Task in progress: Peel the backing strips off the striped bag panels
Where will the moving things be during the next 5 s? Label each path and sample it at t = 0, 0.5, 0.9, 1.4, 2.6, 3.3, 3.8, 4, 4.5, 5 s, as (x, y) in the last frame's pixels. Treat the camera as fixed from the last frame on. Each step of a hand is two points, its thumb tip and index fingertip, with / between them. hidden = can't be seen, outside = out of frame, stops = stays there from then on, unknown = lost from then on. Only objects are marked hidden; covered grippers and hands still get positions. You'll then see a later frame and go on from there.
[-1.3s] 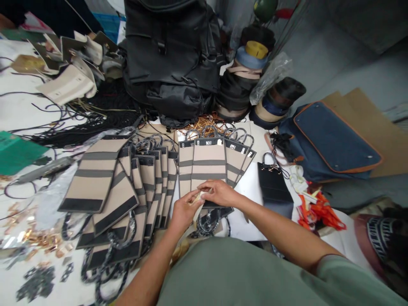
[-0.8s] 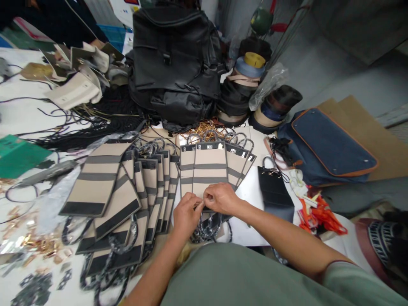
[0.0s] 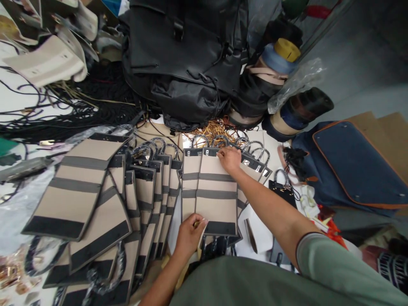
striped beige and black bag panel: (217, 192) (217, 192) (217, 192) (217, 192) (217, 192) (266, 188) (294, 232) stops
long tape strip with tan backing: (203, 228) (202, 237) (203, 242) (200, 239) (195, 216) (212, 244) outside outside outside outside
left hand: (206, 220)/(204, 226) (207, 224)/(202, 233) (208, 241)/(205, 231) (206, 238)/(205, 234) (200, 212)/(200, 215) (219, 240)/(216, 236) (183, 283)/(176, 264) outside/(176, 296) outside outside/(172, 290)
right hand: (219, 153)/(220, 154) (216, 182)/(212, 176) (210, 241)/(204, 234) (211, 236)/(207, 235) (209, 153)/(207, 148) (282, 190)/(273, 176) (340, 235)/(334, 223) outside/(238, 277) outside outside/(177, 294)

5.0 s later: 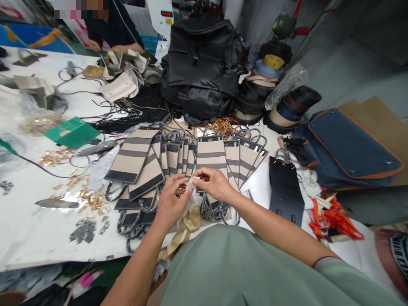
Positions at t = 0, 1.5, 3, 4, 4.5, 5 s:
long tape strip with tan backing: (190, 187) (206, 174) (202, 163) (210, 176) (209, 176) (205, 185)
left hand: (193, 190)/(191, 179) (205, 174)/(207, 175) (203, 168)/(206, 170) (211, 175)/(212, 178) (209, 174)/(211, 177) (205, 186)/(206, 187)
right hand: (194, 182)/(193, 180) (216, 131)/(216, 133) (201, 157)/(203, 160) (217, 137)/(217, 138) (219, 130)/(218, 128) (215, 183)/(216, 186)

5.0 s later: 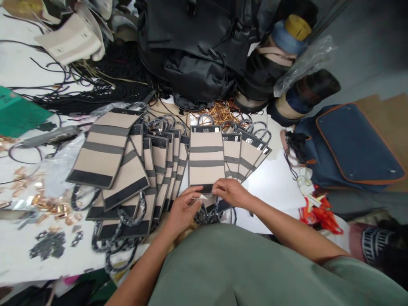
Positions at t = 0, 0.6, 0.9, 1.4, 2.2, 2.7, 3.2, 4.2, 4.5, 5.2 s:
long tape strip with tan backing: (201, 198) (203, 204) (205, 202) (207, 189) (200, 179) (196, 177) (182, 185) (195, 202) (190, 209) (188, 203)
left hand: (202, 200)/(203, 200) (206, 206)/(200, 190) (209, 203)/(205, 198) (206, 192)/(204, 196) (200, 174)/(201, 178) (198, 171)/(198, 175) (182, 170)/(183, 173) (182, 221)/(189, 213) (46, 295)/(50, 279) (186, 208)/(185, 202)
right hand: (214, 194)/(214, 196) (257, 229)/(258, 232) (258, 216)/(261, 222) (210, 188)/(205, 185) (206, 130)/(207, 134) (207, 128)/(207, 126) (185, 185)/(182, 175) (200, 188)/(202, 194) (199, 206)/(199, 207) (210, 195)/(206, 189)

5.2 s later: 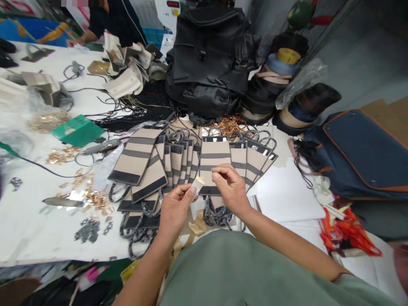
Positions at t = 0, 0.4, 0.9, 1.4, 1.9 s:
long tape strip with tan backing: (197, 187) (194, 185) (190, 180) (196, 166) (195, 162)
left hand: (196, 189)/(195, 188) (193, 182)/(196, 180) (191, 174)/(191, 179) (196, 169)/(196, 169) (195, 164)/(197, 168)
right hand: (213, 176)/(210, 172) (200, 181)/(196, 181) (199, 176)/(195, 176) (198, 164)/(199, 164) (199, 161)/(195, 160)

